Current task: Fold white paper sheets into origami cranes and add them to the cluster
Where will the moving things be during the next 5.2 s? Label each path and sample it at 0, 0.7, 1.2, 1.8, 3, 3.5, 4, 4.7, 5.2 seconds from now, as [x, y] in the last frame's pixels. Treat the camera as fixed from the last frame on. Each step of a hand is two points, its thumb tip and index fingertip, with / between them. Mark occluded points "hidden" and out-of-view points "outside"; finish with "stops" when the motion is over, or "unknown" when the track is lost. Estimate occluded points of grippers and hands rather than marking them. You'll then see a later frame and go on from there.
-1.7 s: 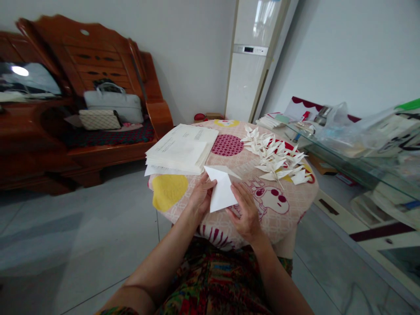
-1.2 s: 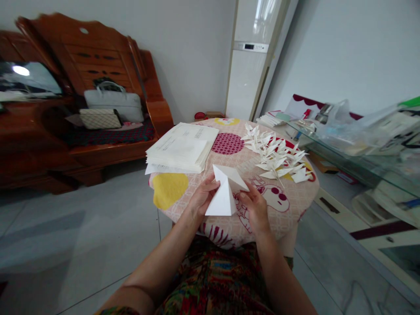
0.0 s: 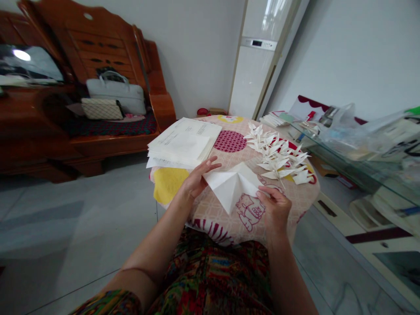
left hand: [214, 163]/[218, 159] [224, 182]/[222, 171] [225, 182]/[225, 174] [225, 182]/[225, 174] [228, 177]/[228, 173] [229, 178]/[229, 172] [231, 177]/[232, 173] [232, 178]/[232, 174] [228, 177]/[228, 172]
right hand: [256, 193]/[258, 188] [255, 195]/[257, 191] [247, 191]/[251, 185] [240, 189]/[237, 184] [241, 180]/[235, 180] [242, 180]/[237, 180] [242, 179]/[238, 179] [243, 180]/[238, 179] [249, 178]/[247, 179]

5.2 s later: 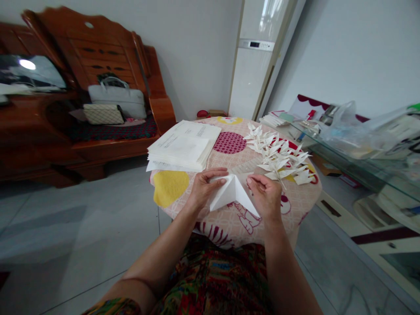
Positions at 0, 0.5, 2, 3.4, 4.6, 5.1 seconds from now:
left hand: [227, 179]/[227, 174] [227, 184]/[225, 167] [225, 188]/[225, 166] [225, 188]/[226, 168] [224, 188]/[225, 170] [223, 188]/[224, 171]
right hand: [248, 180]/[246, 180] [251, 186]/[251, 180] [256, 185]/[260, 174] [256, 185]/[258, 175] [244, 190]/[249, 178] [253, 187]/[257, 174]

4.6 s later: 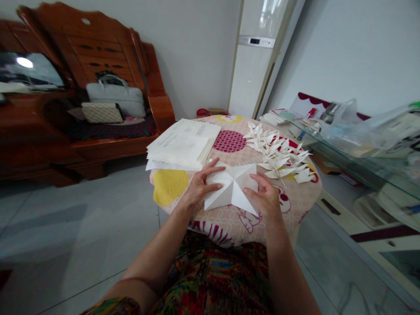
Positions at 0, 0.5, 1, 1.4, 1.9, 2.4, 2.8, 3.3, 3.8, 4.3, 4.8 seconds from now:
creased white square paper sheet: [234, 185] [235, 184] [236, 185] [236, 186] [242, 186] [240, 187] [240, 186] [238, 183] stops
right hand: [244, 189]/[249, 177] [253, 186]/[256, 173] [253, 187]/[255, 174] [253, 188]/[256, 178] [258, 184]/[261, 179] [256, 184]/[259, 179] stops

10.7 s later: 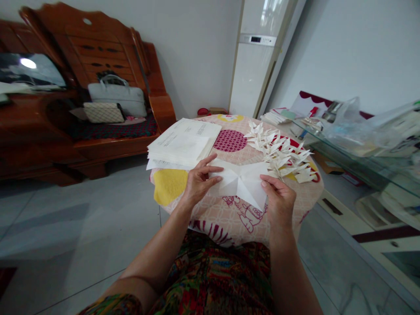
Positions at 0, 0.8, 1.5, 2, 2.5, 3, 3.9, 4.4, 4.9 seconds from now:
left hand: [224, 177]/[223, 169] [222, 176]/[221, 164] [222, 178]/[221, 166] [223, 180]/[222, 167] [218, 157]/[224, 156] [229, 168]/[234, 161] [224, 173]/[222, 170] [223, 173]/[216, 171] [222, 172]/[221, 164]
right hand: [262, 182]/[262, 177] [257, 185]/[259, 178] [259, 186]/[260, 179] [258, 186]/[259, 179] [257, 184]/[257, 160] [268, 163]/[259, 153] [255, 185]/[255, 180] [257, 186]/[256, 180] [259, 185]/[258, 179]

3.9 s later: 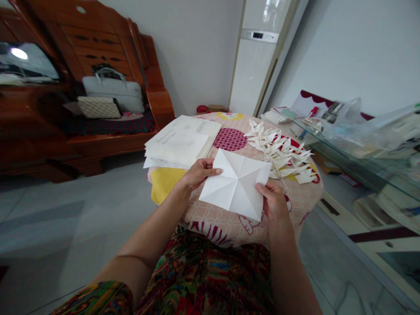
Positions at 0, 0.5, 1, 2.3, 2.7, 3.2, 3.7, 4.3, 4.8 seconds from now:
creased white square paper sheet: [237, 182] [237, 183] [238, 183] [237, 191] [235, 192] [237, 188] [236, 192] [238, 189] [242, 183]
left hand: [223, 173]/[222, 170] [222, 173]/[215, 171] [222, 172]/[221, 164] [221, 166]/[225, 170] [240, 183]/[240, 183] [238, 177]/[236, 177] [238, 177]/[235, 180] [233, 177]/[234, 175] [235, 173]/[234, 171]
right hand: [256, 186]/[255, 181] [257, 187]/[256, 180] [259, 186]/[258, 180] [261, 189]/[260, 186] [262, 184]/[258, 182] [270, 174]/[260, 171] [260, 181]/[260, 182] [271, 175]/[261, 178] [252, 182]/[250, 188]

